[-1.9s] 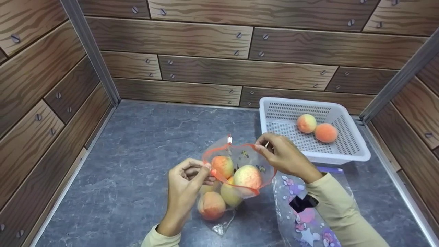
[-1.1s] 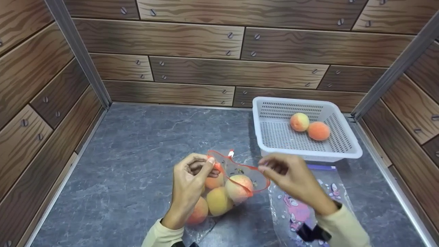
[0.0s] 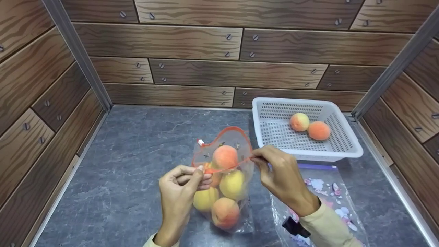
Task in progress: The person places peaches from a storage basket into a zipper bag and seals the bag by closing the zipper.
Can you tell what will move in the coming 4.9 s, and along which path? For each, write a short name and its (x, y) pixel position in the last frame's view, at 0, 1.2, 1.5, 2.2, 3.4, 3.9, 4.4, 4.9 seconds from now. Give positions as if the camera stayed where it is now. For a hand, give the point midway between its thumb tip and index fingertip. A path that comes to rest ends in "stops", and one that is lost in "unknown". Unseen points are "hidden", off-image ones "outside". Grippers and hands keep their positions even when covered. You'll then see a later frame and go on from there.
clear red-zipper bag of peaches: (222, 182) (224, 183) (222, 184) (225, 189) (213, 194) (214, 194) stops
left hand: (211, 172) (189, 154) (183, 161) (184, 164) (195, 163) (197, 163) (195, 162) (193, 162)
right hand: (258, 161) (278, 161) (285, 160) (286, 158) (197, 164) (203, 162) (209, 161) (216, 160)

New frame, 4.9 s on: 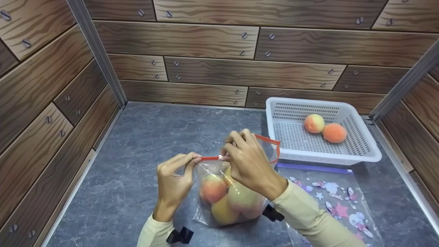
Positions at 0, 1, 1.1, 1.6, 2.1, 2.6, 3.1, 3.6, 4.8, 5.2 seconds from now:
left hand: (208, 160) (205, 159) (204, 159) (200, 158) (194, 157) (189, 158) (186, 158) stops
right hand: (230, 159) (237, 157) (238, 156) (244, 157) (248, 156) (256, 156) (263, 155) (269, 156) (286, 156) (289, 157)

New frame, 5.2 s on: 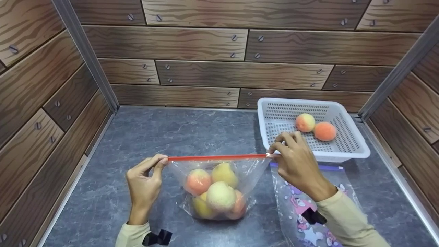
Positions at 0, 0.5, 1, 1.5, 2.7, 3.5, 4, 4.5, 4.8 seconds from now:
clear red-zipper bag of peaches: (217, 187) (211, 187) (208, 185) (227, 156) (204, 128) (210, 128) (211, 127) (211, 129) (210, 130)
left hand: (176, 160) (179, 158) (173, 157) (178, 158) (204, 130) (215, 133) (216, 133) (218, 137) (214, 138)
right hand: (280, 156) (245, 146) (224, 152) (232, 135) unknown

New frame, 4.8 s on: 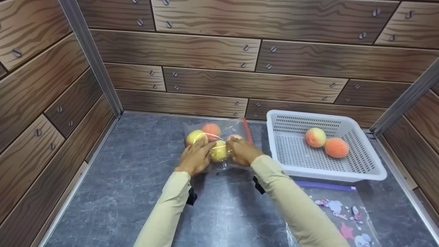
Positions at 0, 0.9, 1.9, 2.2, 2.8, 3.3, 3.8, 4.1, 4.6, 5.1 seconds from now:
clear red-zipper bag of peaches: (217, 143) (218, 150) stops
purple-zipper bag with cartoon print: (333, 218) (333, 218) (333, 218) (336, 238) (328, 240) (309, 246) (293, 245) (278, 245) (258, 243) (248, 240)
left hand: (220, 150) (217, 149) (238, 234) (238, 239) outside outside outside outside (233, 240) (230, 236)
right hand: (235, 153) (230, 149) (317, 228) (314, 233) (305, 235) (299, 224) (296, 234) (289, 236) (284, 240) outside

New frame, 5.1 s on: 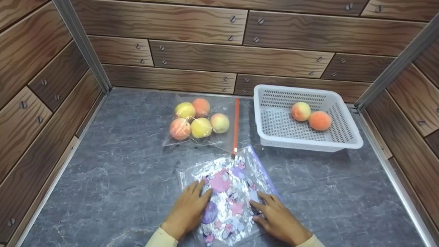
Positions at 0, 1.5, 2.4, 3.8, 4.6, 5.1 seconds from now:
purple-zipper bag with cartoon print: (228, 198) (224, 198) (225, 198) (220, 197) (213, 197) (211, 196)
left hand: (216, 199) (226, 211) (225, 211) (242, 198) (257, 185) (252, 185)
right hand: (256, 210) (272, 187) (268, 184) (265, 182) (256, 181) (252, 182)

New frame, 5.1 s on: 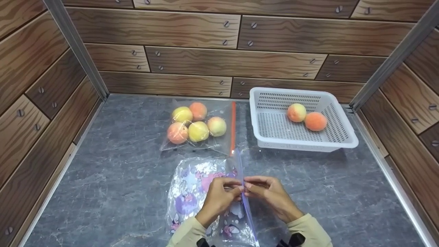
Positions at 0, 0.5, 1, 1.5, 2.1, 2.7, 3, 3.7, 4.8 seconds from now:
purple-zipper bag with cartoon print: (209, 199) (209, 198) (206, 196) (207, 197) (216, 196) (217, 196) (217, 196) (218, 196) (221, 196)
left hand: (250, 187) (248, 187) (249, 189) (244, 192) (212, 187) (202, 190) (201, 190) (217, 190) (233, 188)
right hand: (250, 184) (250, 187) (252, 185) (253, 185) (271, 181) (276, 183) (275, 185) (273, 185) (270, 179)

